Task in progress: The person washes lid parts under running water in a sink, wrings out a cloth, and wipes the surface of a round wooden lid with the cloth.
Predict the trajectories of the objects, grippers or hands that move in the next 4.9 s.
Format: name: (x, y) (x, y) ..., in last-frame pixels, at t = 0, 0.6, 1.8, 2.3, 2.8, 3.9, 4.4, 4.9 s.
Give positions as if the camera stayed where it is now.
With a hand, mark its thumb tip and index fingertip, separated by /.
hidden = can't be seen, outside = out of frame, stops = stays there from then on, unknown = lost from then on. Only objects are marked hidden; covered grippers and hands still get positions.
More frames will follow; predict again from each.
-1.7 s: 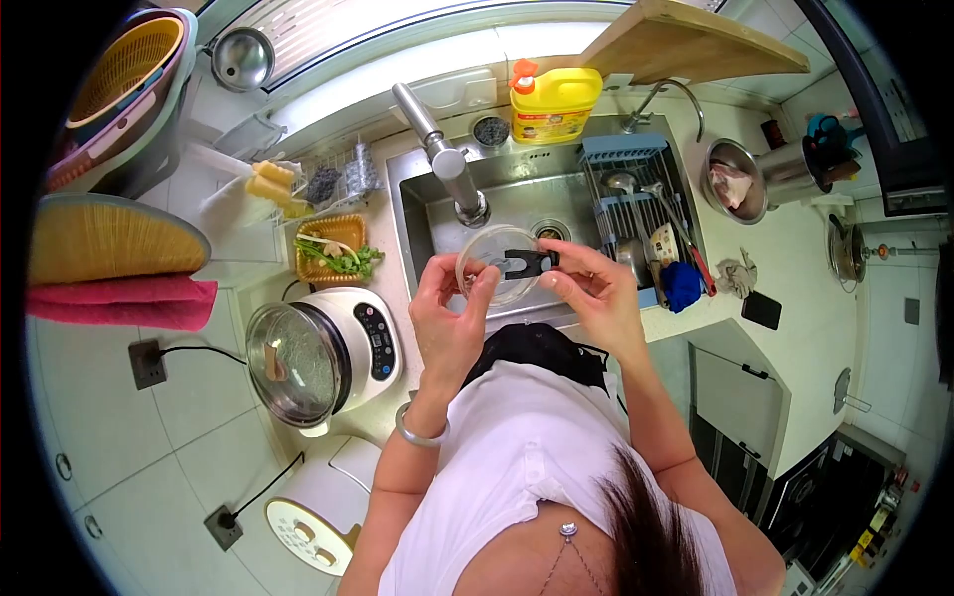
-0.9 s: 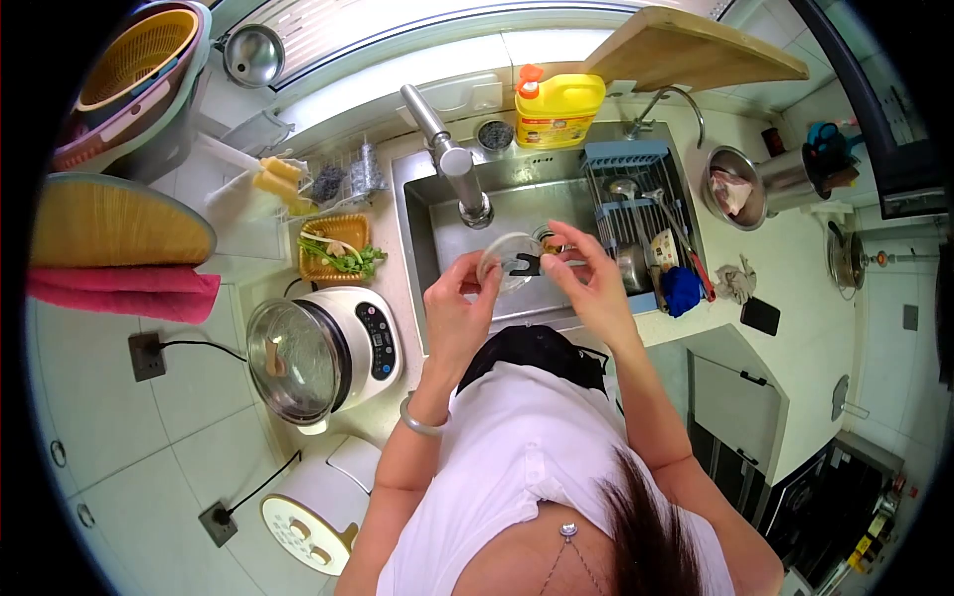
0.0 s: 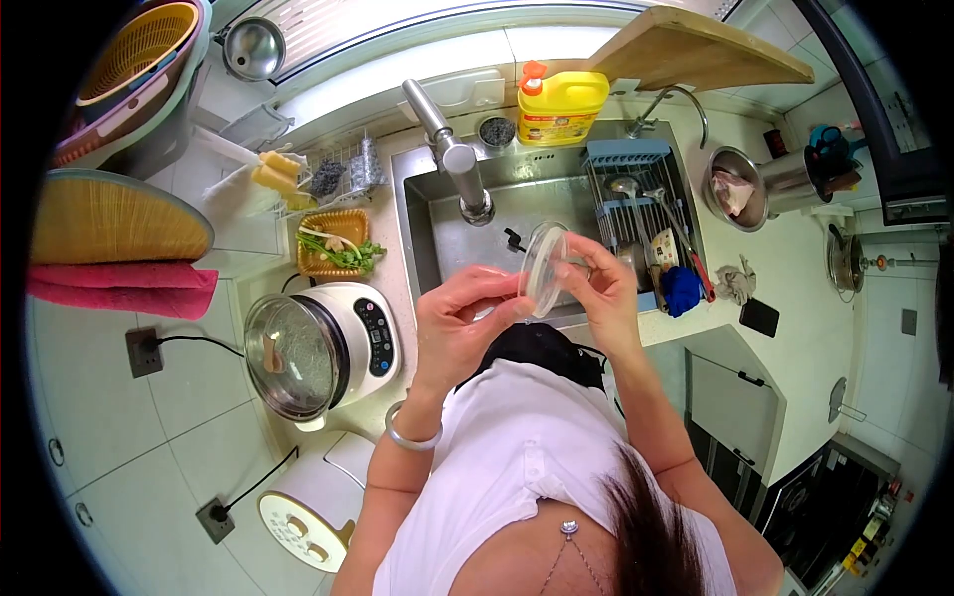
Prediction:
clear round lid with black clip: (544, 270) (536, 258) (538, 277) (537, 296) (532, 292) (551, 268) (542, 281) (542, 281)
left hand: (524, 309)/(524, 273) (537, 302)/(553, 288) (547, 317)/(545, 260) (534, 294)/(530, 273) (515, 271)/(513, 259) (531, 286)/(537, 234) (520, 265)/(525, 234) (519, 268)/(525, 235)
right hand: (559, 269)/(557, 235) (551, 255)/(548, 220) (548, 250)/(530, 238) (545, 272)/(530, 249) (538, 290)/(531, 248) (549, 285)/(568, 225) (576, 262)/(554, 233) (566, 259)/(550, 231)

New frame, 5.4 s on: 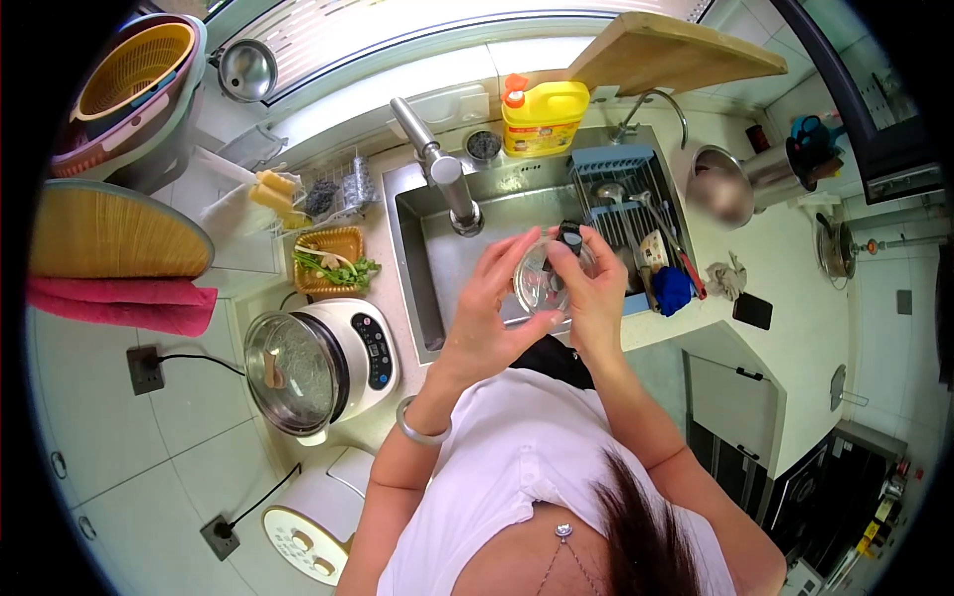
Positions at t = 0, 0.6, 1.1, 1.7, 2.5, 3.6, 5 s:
clear round lid with black clip: (549, 276) (549, 269) (546, 272) (549, 266) (536, 261) (530, 263) (496, 244)
left hand: (556, 320)/(537, 230) (551, 296)/(530, 227) (536, 279)/(524, 224) (544, 301)/(529, 221) (539, 321)/(521, 211) (528, 316)/(517, 222) (454, 193)/(453, 157)
right hand: (555, 243)/(555, 232) (553, 238)/(560, 224) (523, 262)/(555, 228) (532, 252)/(551, 225) (511, 264)/(548, 222) (547, 284)/(547, 232) (509, 249)/(504, 244)

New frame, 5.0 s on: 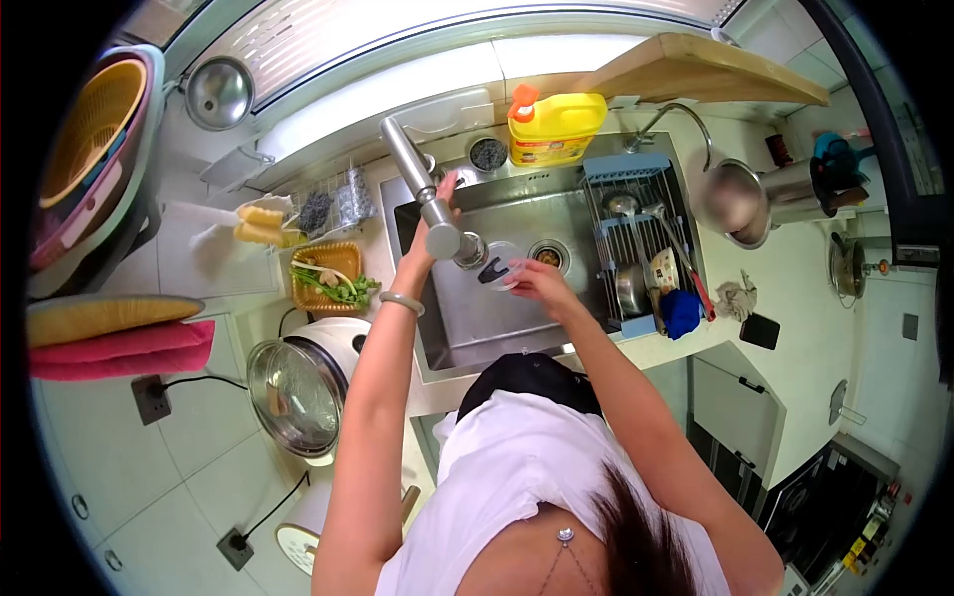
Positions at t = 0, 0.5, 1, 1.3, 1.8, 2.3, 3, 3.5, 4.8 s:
clear round lid with black clip: (501, 267) (488, 261) (474, 255) (485, 244) (488, 277) (496, 265) (494, 267) (496, 268) (486, 276)
left hand: (456, 212)/(455, 174) (486, 260)/(486, 231) (467, 242)/(473, 237) (490, 239)/(481, 226) (484, 255)/(486, 254) (500, 257)/(498, 241) (494, 274)/(494, 255) (494, 262)/(494, 245) (481, 248)/(488, 240)
right hand: (514, 272)/(509, 265) (490, 251)/(480, 253) (478, 244)/(483, 245) (486, 240)/(495, 234) (488, 292)/(480, 269) (509, 265)/(510, 256) (512, 248)/(499, 244) (494, 292)/(503, 246) (492, 285)/(492, 262)

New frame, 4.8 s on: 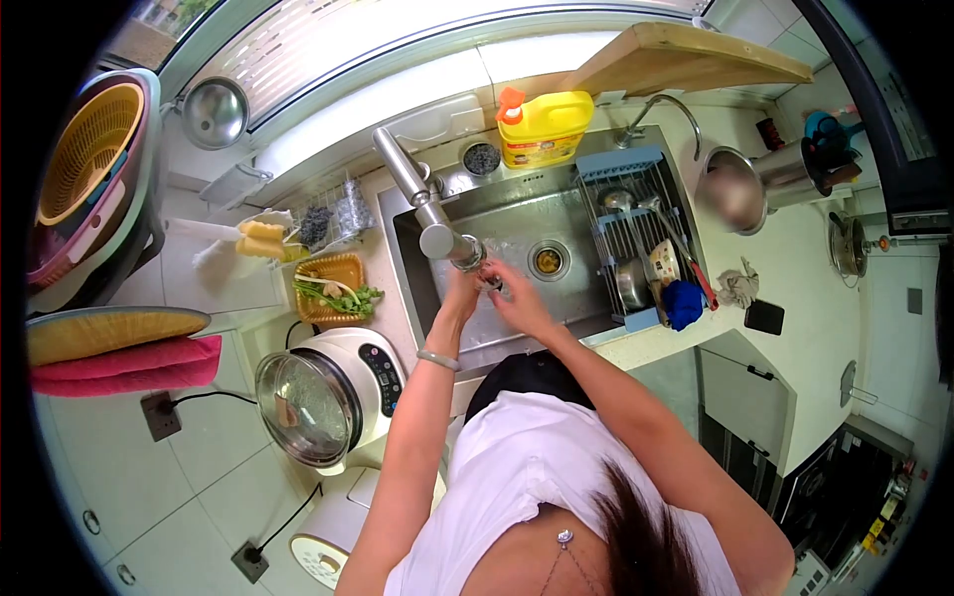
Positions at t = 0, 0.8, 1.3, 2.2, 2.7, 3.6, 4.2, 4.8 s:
clear round lid with black clip: (486, 279) (485, 268) (481, 257) (557, 264) (565, 277) (568, 296) (508, 320) (525, 320)
left hand: (479, 251)/(486, 243) (459, 264)/(466, 251) (465, 259)/(468, 250) (526, 289)/(522, 262) (529, 319)/(515, 269) (498, 332)/(497, 317) (493, 316)/(487, 288) (500, 326)/(501, 291)
right hand: (493, 287)/(490, 264) (498, 279)/(498, 261) (502, 267)/(499, 249) (596, 303)/(593, 281) (596, 314)/(600, 265) (564, 300)/(573, 300) (532, 323)/(529, 296) (540, 356)/(538, 285)

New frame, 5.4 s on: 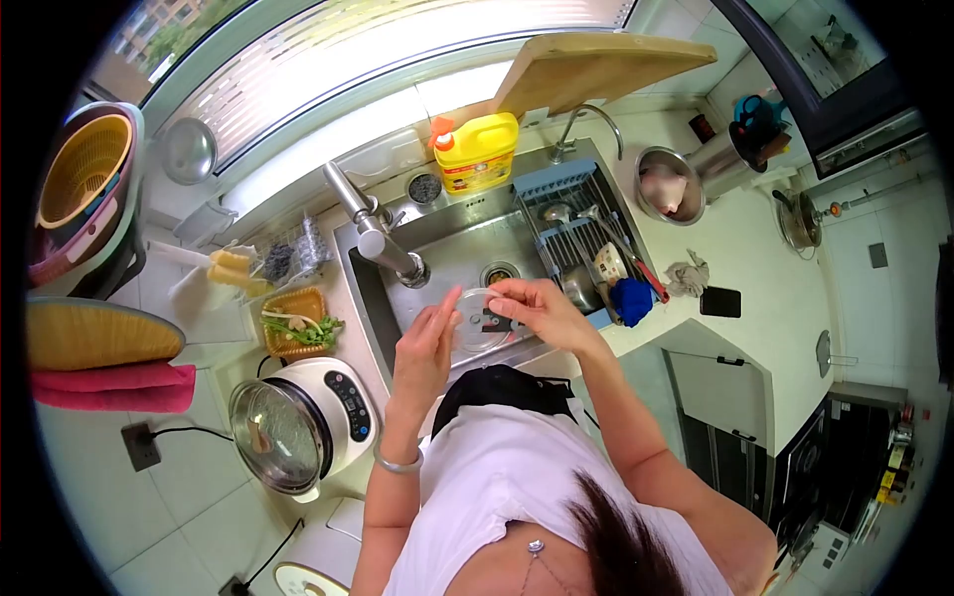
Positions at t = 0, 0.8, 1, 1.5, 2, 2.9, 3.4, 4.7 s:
clear round lid with black clip: (480, 319) (512, 300) (469, 305) (468, 310) (483, 326) (551, 244) (562, 208) (561, 212)
left hand: (455, 321)/(459, 289) (454, 342)/(457, 328) (465, 330)/(442, 300) (436, 306)/(440, 288) (460, 314)/(458, 301) (443, 344)/(437, 333) (442, 339)/(434, 325) (378, 303)/(354, 298)
right hand: (494, 305)/(480, 301) (507, 300)/(514, 295) (485, 296)/(480, 302) (477, 306)/(475, 306) (483, 305)/(472, 299) (565, 249)/(560, 246) (576, 219)/(572, 215) (516, 309)/(505, 302)

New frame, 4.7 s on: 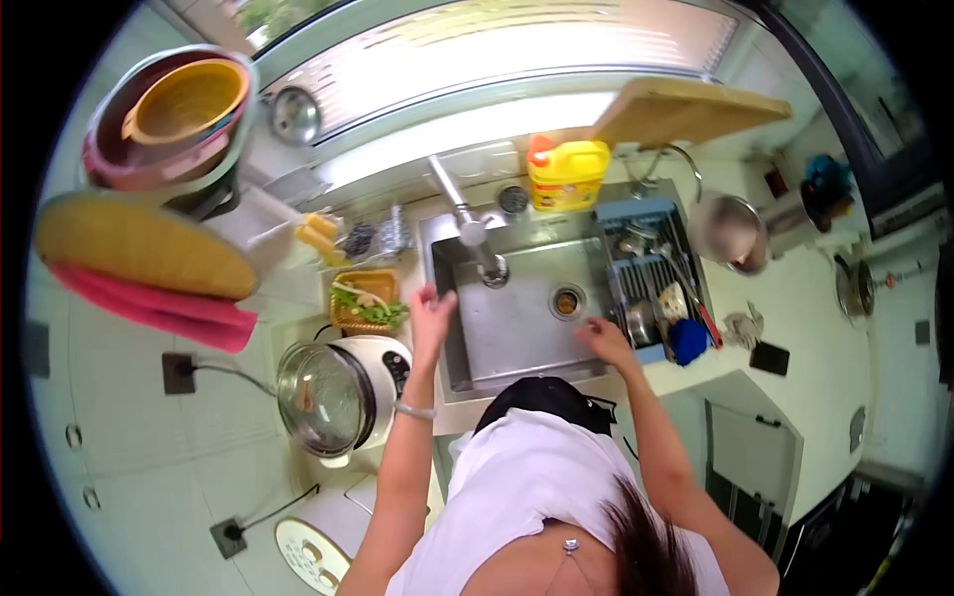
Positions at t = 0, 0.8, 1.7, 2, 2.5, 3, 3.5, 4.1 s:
beige cloth: (742, 326) (743, 327) (650, 312) (572, 320) (602, 339) (564, 334) (672, 331) (734, 319)
left hand: (453, 296)/(430, 287) (489, 337)/(485, 325) (582, 350)/(585, 318) (576, 332)/(562, 309) (609, 399)/(616, 331) (576, 340)/(573, 297) (594, 398)/(612, 354) (534, 371)/(543, 349)
right hand: (582, 327)/(572, 319) (724, 330)/(733, 315) (681, 313)/(675, 310) (617, 341)/(585, 315) (621, 314)/(592, 313) (620, 320)/(579, 315) (691, 310)/(674, 318) (760, 337)/(767, 362)

